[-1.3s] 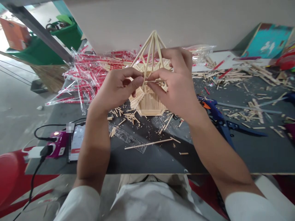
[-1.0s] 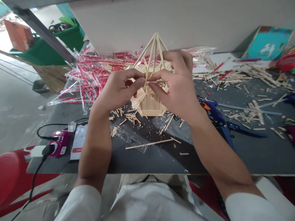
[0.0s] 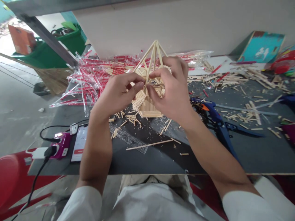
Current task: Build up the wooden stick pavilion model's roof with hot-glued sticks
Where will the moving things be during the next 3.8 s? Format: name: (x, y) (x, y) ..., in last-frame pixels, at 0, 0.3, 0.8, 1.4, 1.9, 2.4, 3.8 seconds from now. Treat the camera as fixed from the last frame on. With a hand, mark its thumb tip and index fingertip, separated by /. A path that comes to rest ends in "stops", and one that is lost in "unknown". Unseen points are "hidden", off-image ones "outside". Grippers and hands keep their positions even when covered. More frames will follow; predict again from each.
thin wooden stick: hidden hidden hidden hidden (175, 109) (183, 77) (149, 58)
left hand: (142, 85)/(145, 86) (142, 84)/(144, 84) (128, 87)/(127, 90) (130, 90)/(128, 92) (128, 90)/(128, 92) (152, 96)/(153, 100) (155, 76)/(150, 82)
right hand: (152, 85)/(149, 78) (169, 74)/(164, 66) (193, 93)/(199, 96) (174, 113)/(172, 113) (181, 112)/(181, 114) (183, 99)/(191, 94) (140, 58)/(151, 68)

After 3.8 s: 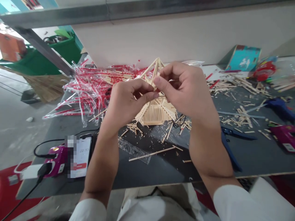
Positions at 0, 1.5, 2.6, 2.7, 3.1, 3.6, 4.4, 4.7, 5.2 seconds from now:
left hand: (160, 92)/(154, 96) (158, 88)/(153, 97) (155, 89)/(153, 95) (156, 88)/(153, 95) (157, 87)/(153, 94) (157, 88)/(153, 93) (156, 87)/(152, 93) stops
right hand: (148, 78)/(156, 85) (146, 72)/(155, 86) (158, 99)/(160, 97) (156, 100)/(157, 97) (151, 99)/(153, 97) stops

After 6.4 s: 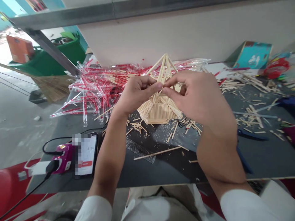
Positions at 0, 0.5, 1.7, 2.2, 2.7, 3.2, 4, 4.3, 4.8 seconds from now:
thin wooden stick: (160, 76) (160, 75) (170, 76) (165, 77) (164, 76) (159, 74) (145, 71) (137, 71) (141, 73)
left hand: (162, 85)/(159, 92) (164, 86)/(160, 92) (172, 90)/(170, 95) (183, 76)/(169, 89) (181, 79)/(168, 90) (171, 75)/(162, 87) (164, 71)/(153, 84) (150, 71)/(145, 83) (157, 76)/(148, 86)
right hand: (165, 89)/(163, 91) (165, 78)/(161, 81) (173, 78)/(170, 80) (180, 92)/(183, 92) (178, 94)/(177, 99) (189, 91)/(194, 90) (176, 102)/(178, 102) (176, 101)/(178, 98) (177, 99)/(178, 96)

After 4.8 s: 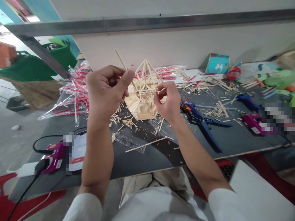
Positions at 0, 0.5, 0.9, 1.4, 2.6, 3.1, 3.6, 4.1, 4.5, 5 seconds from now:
thin wooden stick: (126, 70) (122, 69) (122, 69) (134, 74) (154, 82) (152, 83) (152, 81) stops
left hand: (137, 72)/(132, 80) (129, 68)/(129, 79) (131, 69)/(130, 79) (141, 77)/(138, 84) (147, 78)/(146, 79) (151, 80)/(149, 81) (152, 82)/(150, 82) stops
right hand: (157, 94)/(157, 90) (156, 94)/(157, 89) (157, 99)/(160, 96) (168, 101)/(167, 101) (158, 93)/(157, 100) (156, 93)/(156, 100) (156, 93)/(156, 100) (156, 93)/(156, 99) (156, 92)/(156, 99) (153, 92)/(154, 96)

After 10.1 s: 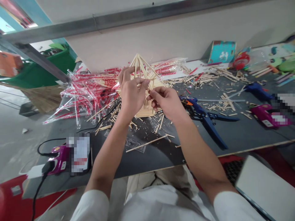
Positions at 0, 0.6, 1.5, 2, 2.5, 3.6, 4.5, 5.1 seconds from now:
left hand: (146, 81)/(147, 83) (142, 79)/(143, 82) (120, 122)/(118, 120) (129, 110)/(126, 110) (121, 104)/(115, 100) (137, 91)/(140, 91) stops
right hand: (149, 91)/(150, 95) (151, 93)/(152, 94) (165, 91)/(167, 85) (165, 89)/(168, 88) (163, 90)/(166, 90) (164, 90)/(165, 92) stops

